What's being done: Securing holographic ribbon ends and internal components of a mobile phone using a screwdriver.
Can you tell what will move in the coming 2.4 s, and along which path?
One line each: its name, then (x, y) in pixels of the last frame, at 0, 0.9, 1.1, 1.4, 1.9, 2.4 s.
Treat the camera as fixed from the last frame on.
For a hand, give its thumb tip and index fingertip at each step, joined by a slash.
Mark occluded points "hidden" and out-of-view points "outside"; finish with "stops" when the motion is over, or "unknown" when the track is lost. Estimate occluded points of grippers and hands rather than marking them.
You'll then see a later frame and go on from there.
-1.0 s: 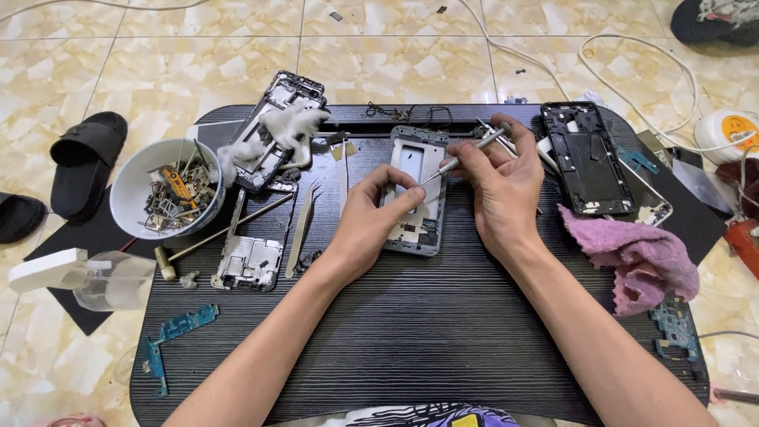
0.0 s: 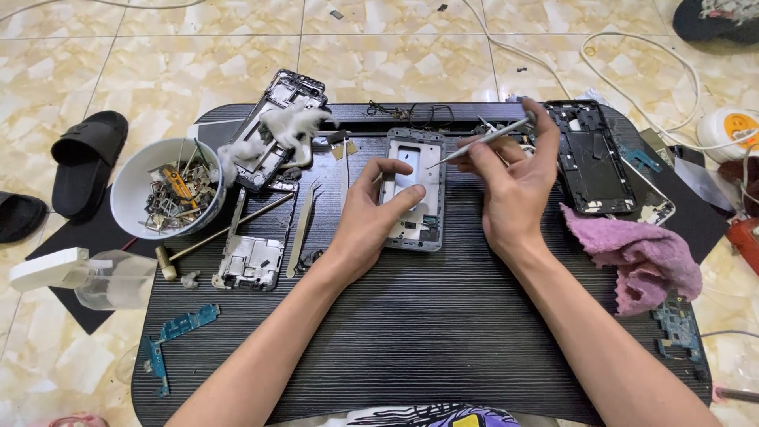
left hand: (426, 193)/(413, 172) (421, 201)/(396, 133) (423, 201)/(395, 134) stops
right hand: (476, 144)/(533, 100) (481, 142)/(541, 91) (482, 143)/(540, 91) (483, 143)/(541, 91) (472, 149)/(527, 88) (454, 155)/(504, 100)

